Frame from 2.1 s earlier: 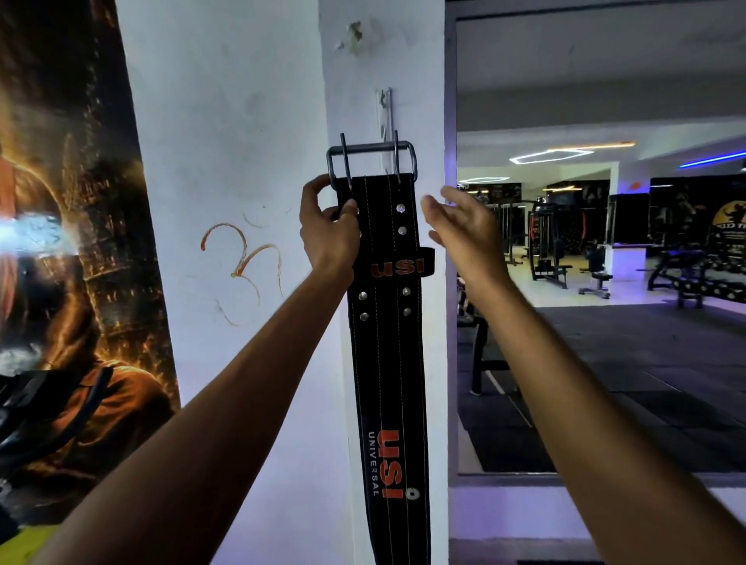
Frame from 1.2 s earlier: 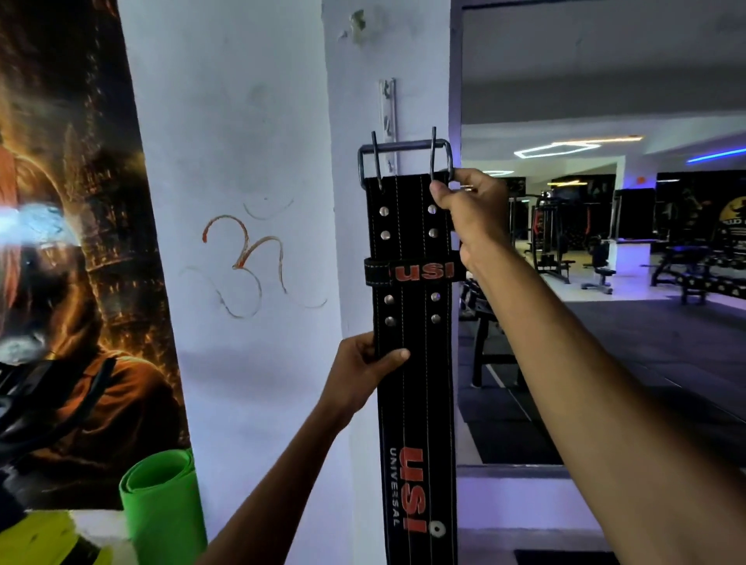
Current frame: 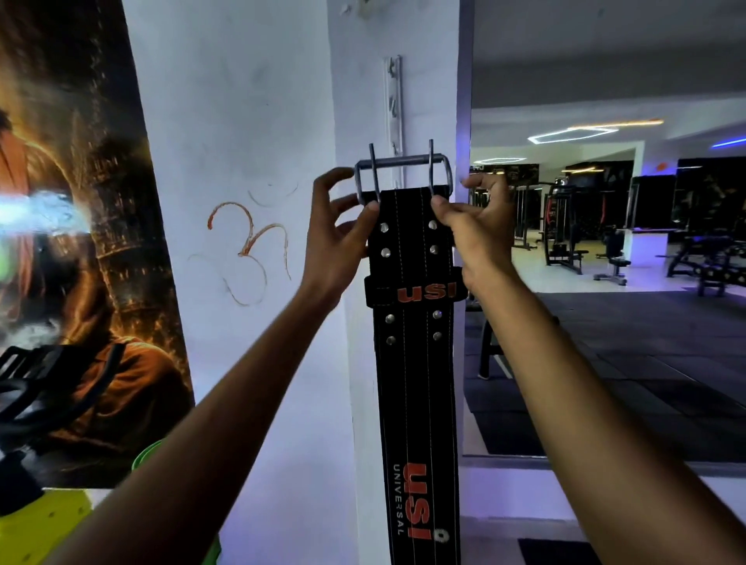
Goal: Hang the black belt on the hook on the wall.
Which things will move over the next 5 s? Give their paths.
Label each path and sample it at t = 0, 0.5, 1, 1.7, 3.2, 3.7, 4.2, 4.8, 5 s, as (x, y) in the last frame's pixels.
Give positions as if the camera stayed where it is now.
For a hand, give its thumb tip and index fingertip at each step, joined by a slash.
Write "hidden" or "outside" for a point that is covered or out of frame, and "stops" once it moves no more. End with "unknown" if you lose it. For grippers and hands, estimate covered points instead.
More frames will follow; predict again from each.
black belt with red USI logo: (416, 373) hidden (461, 245) (350, 243) (390, 226) (381, 231) (396, 425) stops
left hand: (374, 204)/(358, 179) (408, 226)/(401, 196) (393, 229)/(385, 205) (380, 219)/(375, 202) (383, 199)/(376, 204) (378, 232)/(379, 227) (361, 294)/(361, 288) outside outside
right hand: (436, 202)/(461, 183) (457, 224)/(455, 198) (430, 228)/(429, 216) (409, 221)/(408, 209) (408, 200)/(427, 196) (412, 237)/(422, 216) (431, 306)/(429, 300) outside outside

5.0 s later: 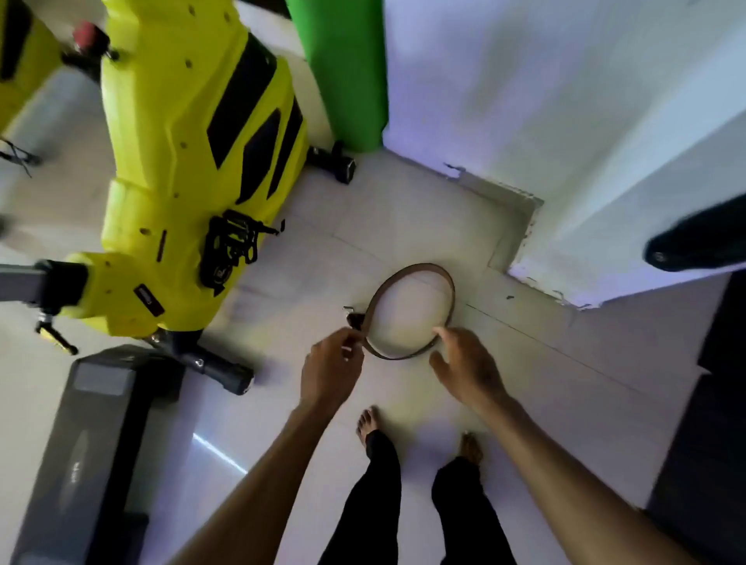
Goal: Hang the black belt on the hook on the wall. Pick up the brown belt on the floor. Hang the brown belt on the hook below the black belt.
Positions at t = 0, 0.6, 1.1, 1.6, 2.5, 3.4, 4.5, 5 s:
brown and black Rishi Fitness belt: (408, 311) (414, 309) (394, 307) (455, 299) hidden hidden hidden hidden
left hand: (360, 347)/(367, 341) (350, 359)/(353, 357) (354, 309)/(339, 317) (454, 263)/(442, 202) unknown
right hand: (434, 354)/(435, 329) (368, 346)/(370, 344) (389, 340)/(383, 334) (500, 353)/(498, 348) unknown

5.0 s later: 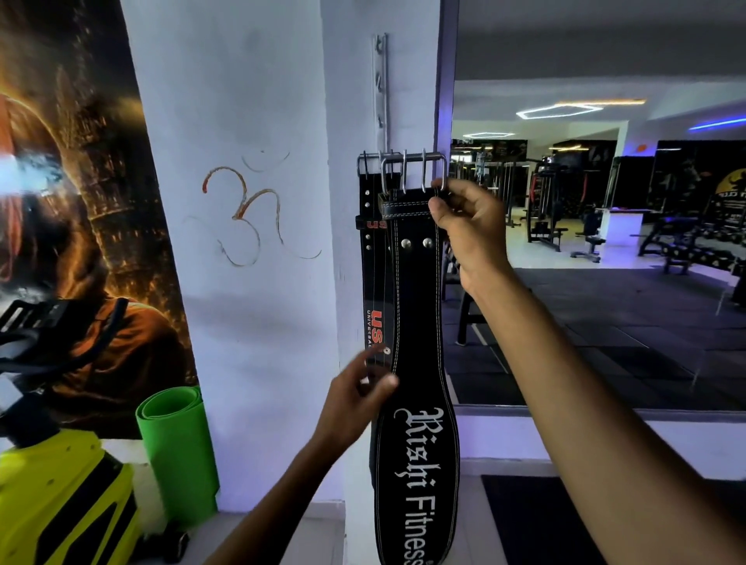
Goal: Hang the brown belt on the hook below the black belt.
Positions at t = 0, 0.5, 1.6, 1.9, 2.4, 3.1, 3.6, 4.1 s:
brown and black Rishi Fitness belt: (417, 373) (424, 376) (394, 265) (380, 235) (384, 205) stops
left hand: (396, 373)/(396, 347) (399, 210)/(386, 171) (380, 147)/(371, 133) (375, 123)/(367, 109) (372, 90)/(364, 79) (371, 95)/(364, 89) (377, 91)/(373, 102) (372, 130)/(364, 125)
right hand: (432, 205)/(437, 184) (441, 211)/(444, 184) (402, 142)/(400, 140) (392, 120)/(390, 124) (384, 89)/(383, 94) (382, 93)/(383, 96) (382, 91)/(391, 93) (390, 134)/(401, 114)

